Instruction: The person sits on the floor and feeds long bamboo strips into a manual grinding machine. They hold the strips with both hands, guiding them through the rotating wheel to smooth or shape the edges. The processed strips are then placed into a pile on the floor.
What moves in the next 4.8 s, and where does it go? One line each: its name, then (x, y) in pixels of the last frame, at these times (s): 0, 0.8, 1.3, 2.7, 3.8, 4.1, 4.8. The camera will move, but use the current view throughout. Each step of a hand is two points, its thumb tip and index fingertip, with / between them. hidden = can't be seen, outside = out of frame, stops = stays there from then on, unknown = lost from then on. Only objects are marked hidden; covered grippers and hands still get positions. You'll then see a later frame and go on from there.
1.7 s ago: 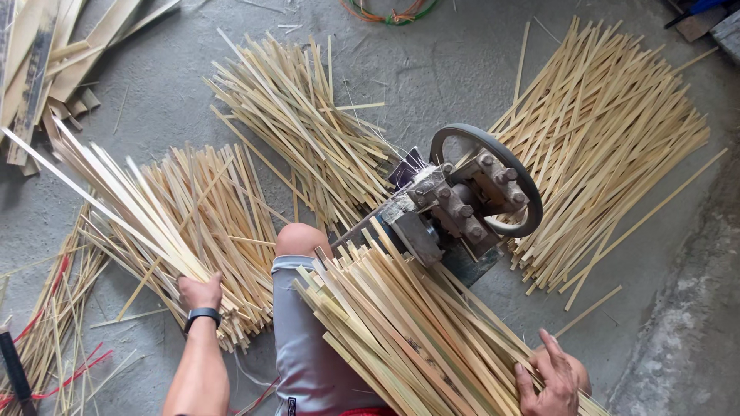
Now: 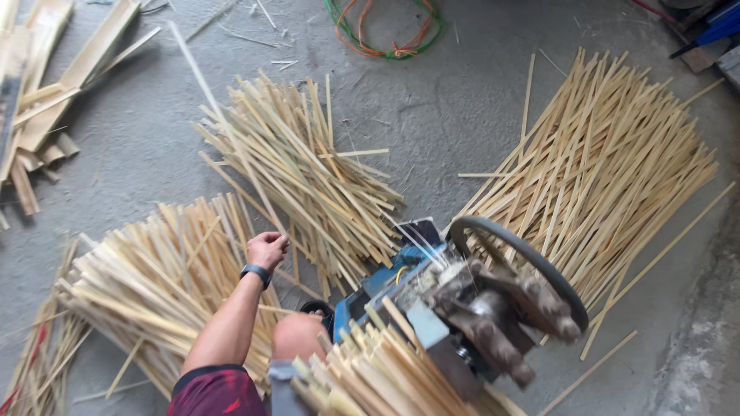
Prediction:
bunch of thin pale bamboo strips: hidden hidden hidden (354, 164) (338, 166) (353, 185) (296, 153)
large bundle of greenish bamboo strips: (387, 387) outside outside stops
left hand: (287, 234)/(285, 236) (260, 276)/(240, 268) (380, 259)/(375, 248) (377, 244)/(383, 239) (360, 237)/(372, 239) (412, 264)/(379, 241) (353, 209)/(347, 222)
right hand: (551, 405)/(551, 402) outside/(562, 408) outside outside outside outside/(523, 415) outside

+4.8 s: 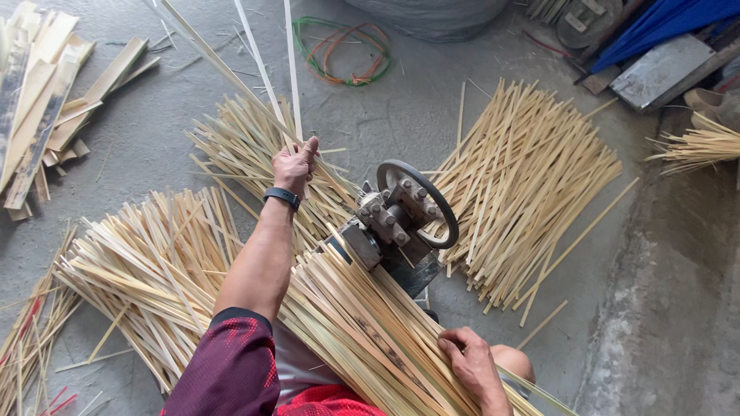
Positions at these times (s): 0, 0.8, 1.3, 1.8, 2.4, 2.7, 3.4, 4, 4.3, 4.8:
bunch of thin pale bamboo strips: (275, 98) (246, 135) (254, 115) (315, 116) (331, 121) (339, 118) (301, 110) (339, 111) (329, 105) (327, 111)
bamboo strip: hidden hidden (477, 358) (499, 338) (433, 275) (351, 188) hidden hidden hidden hidden
bamboo strip: hidden hidden hidden hidden hidden hidden (503, 347) (362, 192) (326, 150) hidden
bamboo strip: hidden hidden hidden hidden hidden hidden hidden hidden (506, 363) (457, 300)
left hand: (315, 140)/(313, 153) (272, 173)/(261, 162) (274, 150)/(285, 157) (346, 168)/(342, 166) (357, 172)/(355, 176) (355, 166)/(358, 176) (325, 151)/(330, 162) (358, 162)/(360, 174) (344, 154)/(349, 166) (352, 164)/(349, 164)
right hand: (443, 341)/(442, 337) (445, 338)/(447, 334) (454, 346)/(454, 341) (491, 336)/(493, 328) (451, 316)/(459, 305) (441, 341)/(442, 338) (505, 356)/(507, 348) (453, 351)/(453, 347) (497, 369)/(497, 360) (470, 335)/(478, 320)

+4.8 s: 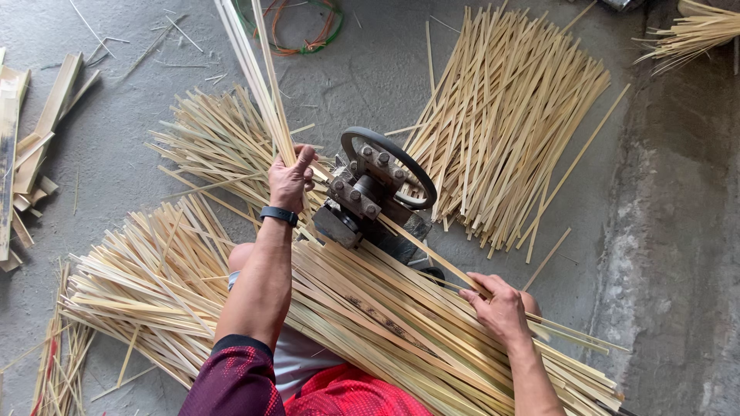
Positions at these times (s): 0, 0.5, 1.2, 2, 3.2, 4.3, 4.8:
bunch of thin pale bamboo strips: (266, 98) (269, 91) (271, 97) (248, 99) (275, 100) (274, 97) (246, 96)
bamboo strip: (445, 263) (290, 149) hidden hidden hidden hidden hidden
bamboo strip: hidden (493, 296) (420, 246) hidden hidden hidden hidden
bamboo strip: hidden hidden hidden (508, 322) (404, 231) hidden hidden
bamboo strip: hidden hidden hidden hidden (483, 297) (413, 239) hidden
left hand: (306, 149)/(306, 150) (303, 143)/(305, 152) (313, 153)/(306, 152) (292, 147)/(293, 147) (313, 150)/(311, 152) (312, 152)/(310, 154) (282, 141)/(287, 147)
right hand: (464, 295)/(470, 278) (489, 297)/(486, 292) (453, 297)/(465, 294) (488, 313)/(494, 313) (474, 297)/(476, 291) (465, 288)/(469, 276) (511, 307)/(509, 301)

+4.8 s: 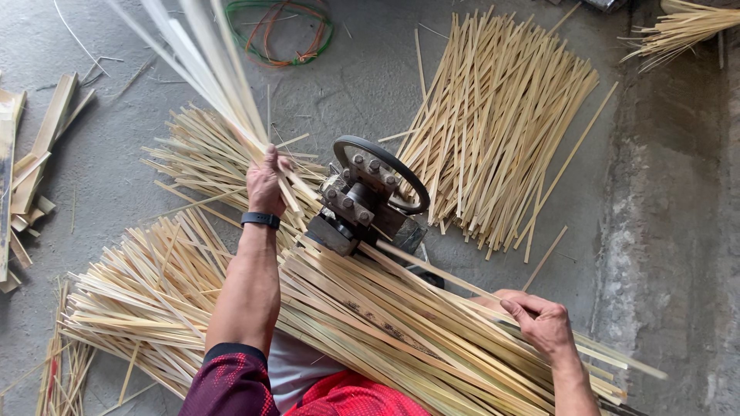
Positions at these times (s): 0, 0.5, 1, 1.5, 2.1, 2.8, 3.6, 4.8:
bunch of thin pale bamboo strips: (231, 104) (255, 104) (247, 103) (229, 111) (258, 103) (229, 111) (262, 99) (248, 98)
bamboo strip: (515, 307) (442, 269) (268, 161) hidden hidden hidden hidden hidden
bamboo strip: hidden hidden (484, 301) (444, 270) (272, 163) hidden hidden hidden
bamboo strip: hidden hidden hidden hidden hidden (509, 308) (325, 188) hidden
left hand: (270, 147)/(275, 152) (306, 163)/(294, 159) (289, 151)/(290, 152) (277, 152)/(276, 155) (300, 157)/(295, 157) (279, 156)/(273, 159) (302, 160)/(298, 158) (298, 155)/(292, 154)
right hand: (505, 302)/(503, 297) (458, 287)/(463, 278) (478, 301)/(475, 300) (448, 284)/(449, 270) (447, 312)/(447, 309) (509, 309)/(505, 303) (455, 301)/(460, 285) (453, 309)/(453, 302)

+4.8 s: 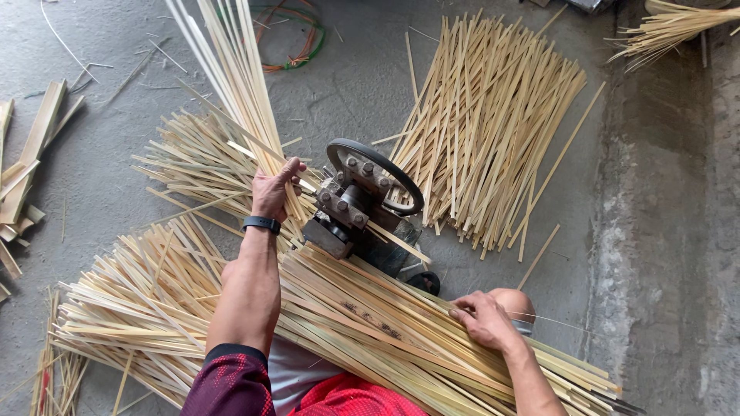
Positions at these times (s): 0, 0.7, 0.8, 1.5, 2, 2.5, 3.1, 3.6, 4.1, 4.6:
bunch of thin pale bamboo strips: (245, 104) (224, 107) (238, 108) (243, 107) (218, 125) (243, 121) (256, 110) (220, 116) (248, 115) (254, 113)
bamboo strip: hidden (479, 293) (462, 284) (264, 153) hidden hidden hidden hidden hidden hidden
bamboo strip: hidden hidden hidden hidden (491, 316) (474, 292) (287, 165) hidden hidden hidden
bamboo strip: hidden hidden hidden hidden hidden hidden (474, 318) (488, 297) (457, 277) (301, 173)
left hand: (295, 160)/(290, 159) (279, 155)/(274, 157) (289, 162)/(281, 160) (286, 158)/(284, 160) (268, 157)/(269, 159) (286, 165)/(281, 161) (298, 167)/(294, 163) (276, 159)/(279, 162) (301, 167)/(300, 159) (298, 161)/(291, 154)
right hand: (451, 311)/(451, 304) (463, 288)/(461, 279) (455, 286)/(453, 272) (451, 323)/(452, 315) (482, 323)/(478, 313) (493, 304)/(490, 300) (461, 312)/(457, 307) (465, 290)/(464, 279) (447, 278)/(444, 269) (448, 320)/(451, 318)

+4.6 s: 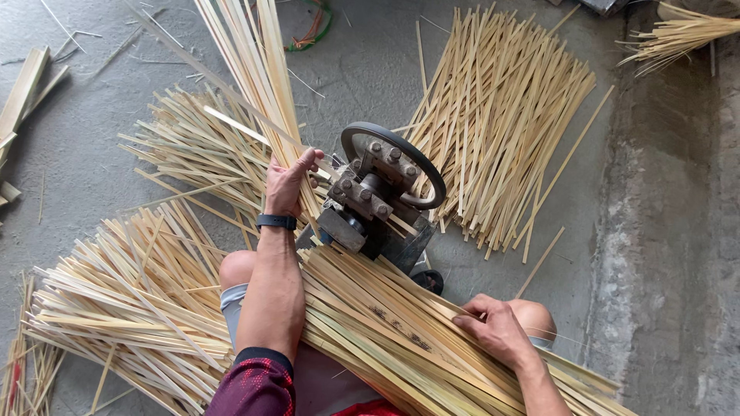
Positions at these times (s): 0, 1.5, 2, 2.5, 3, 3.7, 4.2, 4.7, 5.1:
bunch of thin pale bamboo strips: (267, 98) (247, 107) (242, 103) (266, 105) (238, 103) (269, 105) (262, 112) (244, 110) (264, 105)
bamboo strip: hidden (506, 325) (502, 301) (323, 174) hidden hidden hidden hidden hidden
bamboo strip: hidden hidden hidden hidden (485, 320) (432, 249) (278, 140) hidden hidden
bamboo strip: hidden hidden hidden hidden hidden hidden (495, 319) (478, 283) (323, 179)
left hand: (311, 151)/(302, 143) (290, 145)/(292, 147) (294, 153)/(287, 147) (312, 153)/(303, 144) (283, 146)/(285, 146) (314, 158)/(302, 143) (303, 154)/(301, 149) (300, 156)/(292, 148) (312, 156)/(309, 148)
right hand: (455, 319)/(458, 317) (488, 314)/(489, 311) (480, 291)/(475, 285) (459, 312)/(457, 304) (473, 313)/(467, 306) (459, 273)/(455, 264) (488, 320)/(483, 313) (469, 287)/(467, 276) (468, 325)/(464, 323)

